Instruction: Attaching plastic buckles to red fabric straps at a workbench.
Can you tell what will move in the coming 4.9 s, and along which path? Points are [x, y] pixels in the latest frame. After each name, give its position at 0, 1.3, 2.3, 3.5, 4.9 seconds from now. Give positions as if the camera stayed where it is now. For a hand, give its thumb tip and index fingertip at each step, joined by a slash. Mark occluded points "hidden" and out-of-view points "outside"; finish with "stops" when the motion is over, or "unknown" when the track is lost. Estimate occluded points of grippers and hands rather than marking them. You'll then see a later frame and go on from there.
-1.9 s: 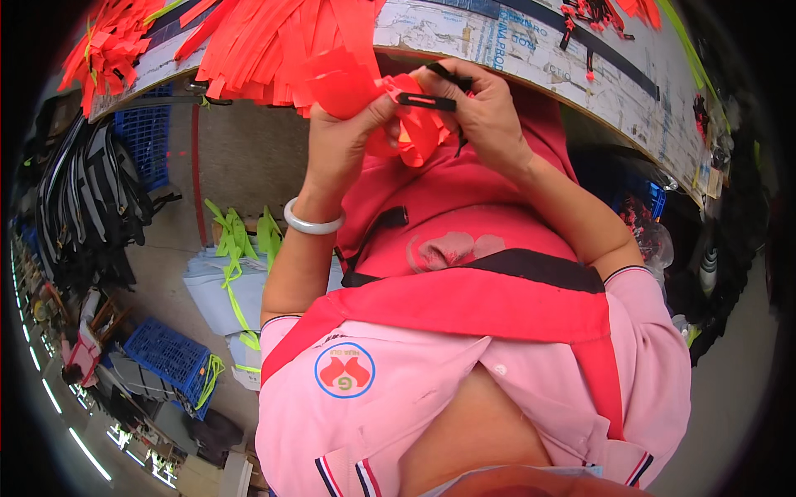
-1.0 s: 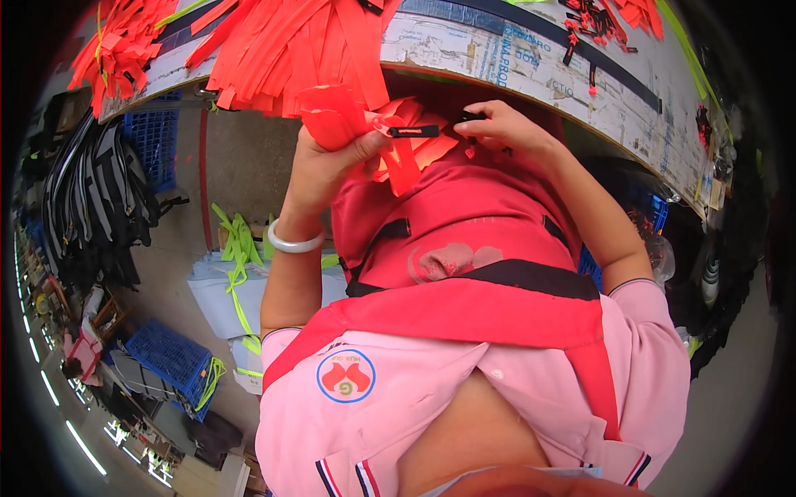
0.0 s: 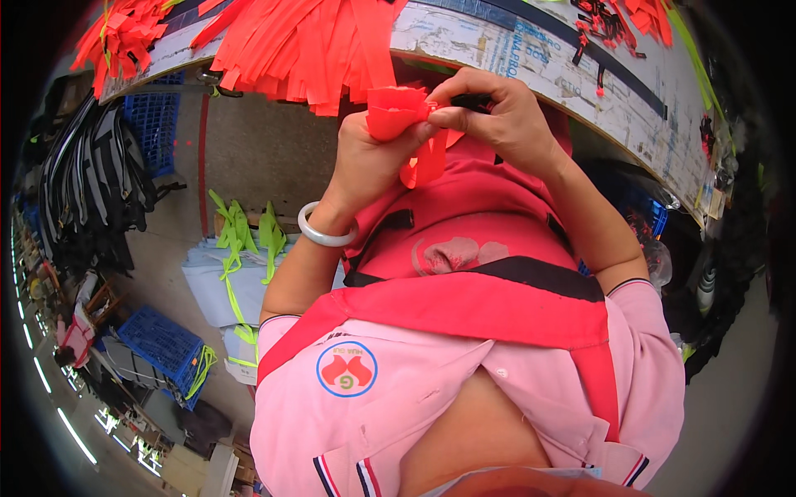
bundle of red fabric straps: [394, 114] [388, 123] [403, 133] [382, 123] [394, 138]
handful of black pull-tab buckles: [473, 102] [497, 93] hidden [480, 123] [478, 137]
red fabric strap: [427, 159] [422, 165] [427, 178] [418, 170] [429, 179]
black pull-tab buckle: [438, 108] [449, 141] [452, 164] [434, 155] [454, 165]
left hand: [432, 128]/[431, 117] [428, 132]/[429, 115] [429, 147]/[435, 134] [425, 133]/[430, 118] [436, 148]/[434, 138]
right hand: [440, 112]/[439, 103] [471, 104]/[467, 119] unknown

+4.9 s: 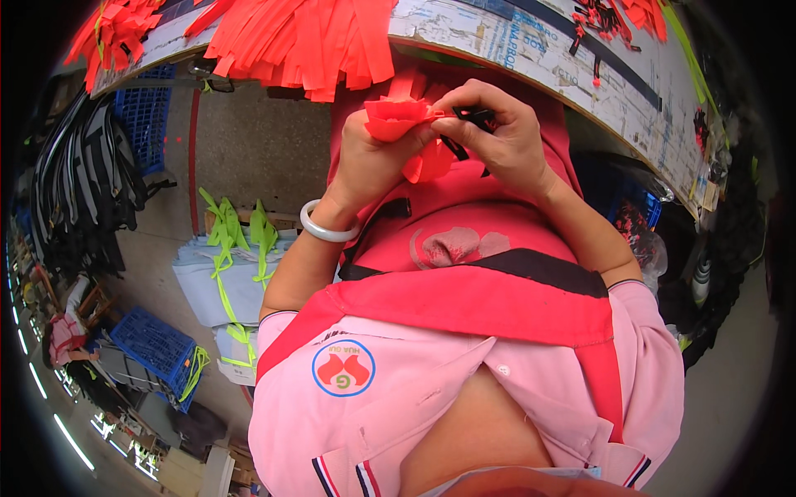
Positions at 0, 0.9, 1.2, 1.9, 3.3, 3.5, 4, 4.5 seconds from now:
bundle of red fabric straps: [393, 121] [399, 118] [403, 105] [405, 88] [428, 59] [424, 53] [417, 53] [413, 65]
handful of black pull-tab buckles: [479, 119] [475, 112] [476, 105] [473, 102] [507, 82] [499, 83] [499, 91] [493, 100]
red fabric strap: [429, 162] [428, 153] [430, 150] [430, 155] [460, 131] [455, 131] [446, 130] [443, 136]
black pull-tab buckle: [454, 148] [451, 141] [453, 139] [454, 138] [462, 103] [455, 106] [446, 107] [434, 112]
left hand: [436, 131]/[433, 120] [435, 125]/[438, 110] [436, 120]/[437, 109] [441, 110]/[444, 100] [471, 70]/[471, 66] [465, 69]/[468, 67] [462, 76]/[463, 72] [456, 88]/[457, 85]
right hand: [442, 127]/[440, 112] [449, 120]/[442, 104] [449, 120]/[443, 104] [447, 108]/[448, 102] [483, 75]/[483, 83] [473, 84]/[477, 91] [469, 86]/[471, 94] [459, 102]/[461, 102]

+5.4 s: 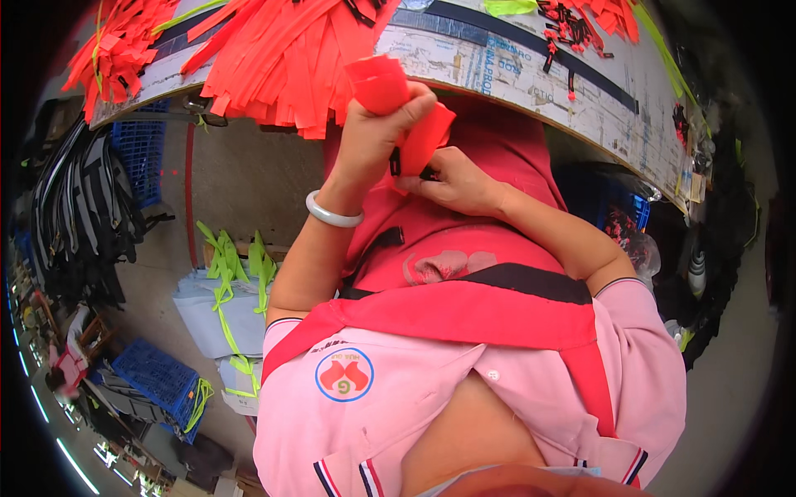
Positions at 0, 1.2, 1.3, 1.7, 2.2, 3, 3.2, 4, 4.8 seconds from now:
bundle of red fabric straps: [379, 87] [382, 111] [380, 105] [349, 88] [379, 98] [408, 129] [376, 97] [394, 124] [381, 110]
handful of black pull-tab buckles: [430, 174] [413, 97] [424, 101] [466, 73] [451, 93] [446, 109] [445, 112] [474, 127] [472, 130]
red fabric strap: hidden hidden hidden [418, 130] [410, 149] [417, 167] [399, 159] [412, 171] [414, 161]
left hand: [422, 101]/[420, 98] [415, 128]/[413, 131] [415, 124]/[415, 125] [383, 92]/[396, 86] [419, 111]/[418, 109] [425, 114]/[424, 113] [412, 104]/[417, 106] [430, 133]/[432, 123] [420, 118]/[428, 111]
right hand: [403, 184]/[399, 174] [390, 108]/[379, 92] [398, 107]/[388, 94] [441, 89]/[438, 92] [432, 103]/[435, 105] [418, 131]/[423, 139] [425, 121]/[426, 130] [451, 97]/[431, 100] [453, 108]/[437, 106]

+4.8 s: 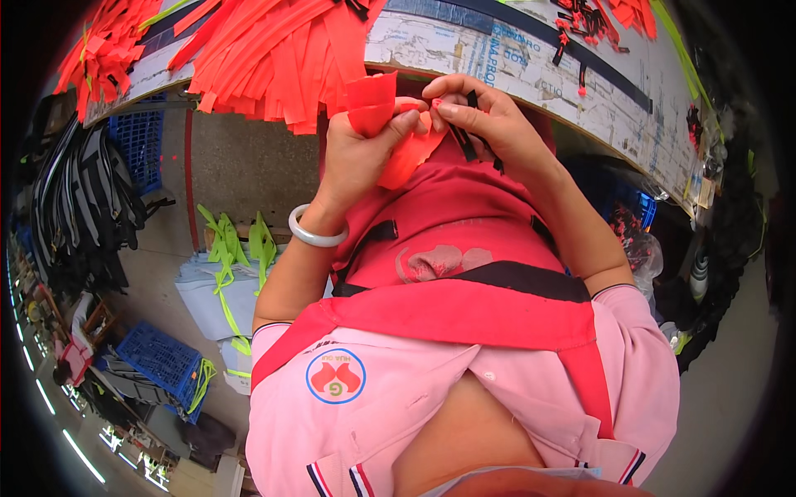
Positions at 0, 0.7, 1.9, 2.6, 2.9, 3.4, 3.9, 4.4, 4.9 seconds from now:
bundle of red fabric straps: [371, 106] [398, 121] [337, 101] [346, 107] [351, 108] [355, 107] [370, 128] [378, 130] [375, 120]
handful of black pull-tab buckles: [469, 129] [468, 121] [475, 90] [458, 112] [455, 114] [461, 117] [452, 129] [450, 130] [452, 121]
red fabric strap: [405, 160] [416, 162] [419, 129] [416, 151] [419, 153] [416, 157] [407, 165] stops
black pull-tab buckle: [445, 109] [434, 119] [393, 140] [392, 156] [397, 162] [435, 140] [416, 154] stops
left hand: [413, 115]/[421, 106] [423, 127]/[426, 118] [392, 113]/[401, 102] [388, 122]/[398, 112] [390, 128]/[401, 118] [402, 123]/[410, 115] [409, 133]/[409, 120] [410, 138]/[415, 128] [405, 131]/[410, 122]
right hand: [448, 105]/[431, 101] [435, 120]/[432, 111] [442, 87]/[433, 90] [421, 128]/[425, 128] [425, 130]/[432, 133] [422, 113]/[419, 109] [414, 138]/[415, 121] stops

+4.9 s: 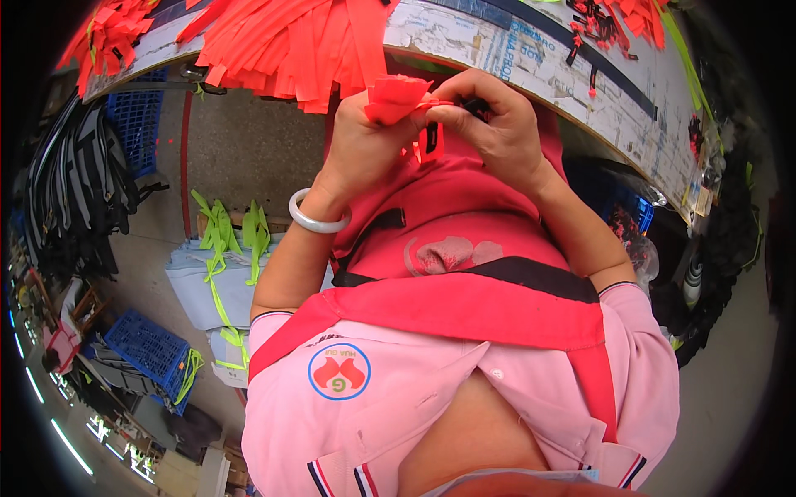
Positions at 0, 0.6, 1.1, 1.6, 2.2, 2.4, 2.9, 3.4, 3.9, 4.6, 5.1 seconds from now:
bundle of red fabric straps: [393, 101] [393, 101] [386, 96] [360, 85] [367, 90] [366, 92] [363, 93] [369, 95] [393, 105] [415, 116] [420, 93]
handful of black pull-tab buckles: [474, 107] [480, 105] [479, 98] [474, 108] [471, 108] [468, 111] [469, 110] [469, 105] [468, 109] [471, 123] [481, 109]
red fabric strap: [430, 149] [433, 150] [433, 149] [431, 143] [430, 153] [430, 154] [428, 156] [426, 156] [433, 165] [432, 160] [438, 148]
black pull-tab buckle: [432, 137] [429, 131] [431, 132] [420, 128] [425, 138] [420, 143] [418, 143] [437, 141] [445, 146] [450, 144] [455, 132]
left hand: [424, 114]/[429, 105] [425, 116]/[433, 102] [426, 109]/[434, 95] [409, 97]/[417, 91] [409, 106]/[419, 100] [407, 110]/[416, 102] [403, 111]/[413, 105] [413, 114]/[420, 106] [426, 126]/[430, 121] [439, 127]/[441, 119] [442, 114]/[443, 108]
right hand: [434, 118]/[439, 104] [442, 108]/[443, 101] [441, 104]/[442, 97] [444, 115]/[445, 116] [440, 118]/[439, 118] [437, 125]/[439, 126] [436, 122]/[436, 121] [436, 113]/[436, 110] [430, 117]/[430, 108] [441, 126]/[445, 111] [449, 113]/[451, 100]

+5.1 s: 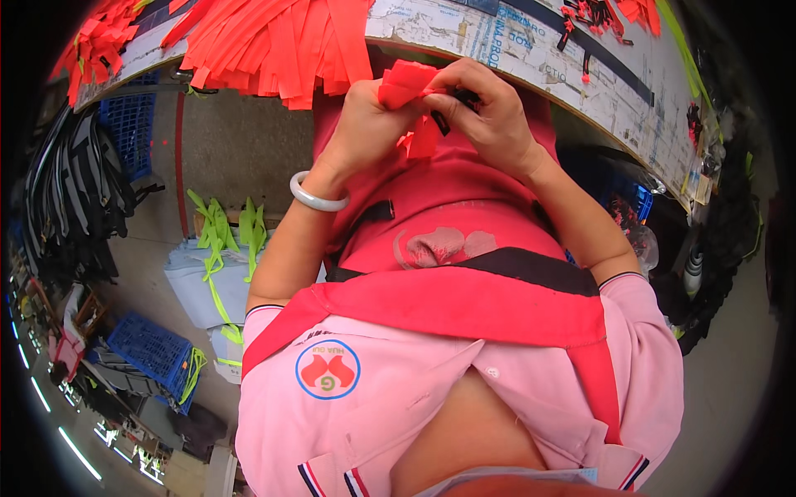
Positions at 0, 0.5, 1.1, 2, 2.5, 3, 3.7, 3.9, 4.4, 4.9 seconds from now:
bundle of red fabric straps: [404, 84] [353, 70] [302, 112] [343, 82] [378, 65] [367, 63] [353, 55] [358, 61] [422, 111] [379, 82]
handful of black pull-tab buckles: [466, 98] [438, 127] outside outside [420, 59] [448, 48] [453, 53] [446, 63] [436, 87] [438, 99]
red fabric strap: [422, 139] [414, 109] [354, 23] [348, 4] [348, 4] [348, 4] [348, 4] [348, 4] hidden hidden
black pull-tab buckle: [440, 122] [430, 157] outside outside outside outside outside outside hidden hidden
red fabric strap: hidden hidden hidden hidden hidden [397, 97] [403, 90] [403, 98] [400, 115] [397, 131]
left hand: [428, 104]/[429, 98] [403, 87]/[406, 80] [336, 100]/[340, 96] [381, 81]/[386, 79] [412, 88]/[413, 88] [400, 67]/[410, 60] [390, 59]/[400, 55] [400, 70]/[400, 65] [431, 99]/[429, 84] [413, 91]/[412, 88]
right hand: [434, 103]/[436, 90] [416, 135]/[412, 125] outside outside [392, 69]/[393, 60] [420, 49]/[425, 52] [424, 56]/[428, 56] [419, 67]/[420, 68] [418, 95]/[425, 110] [418, 106]/[418, 98]

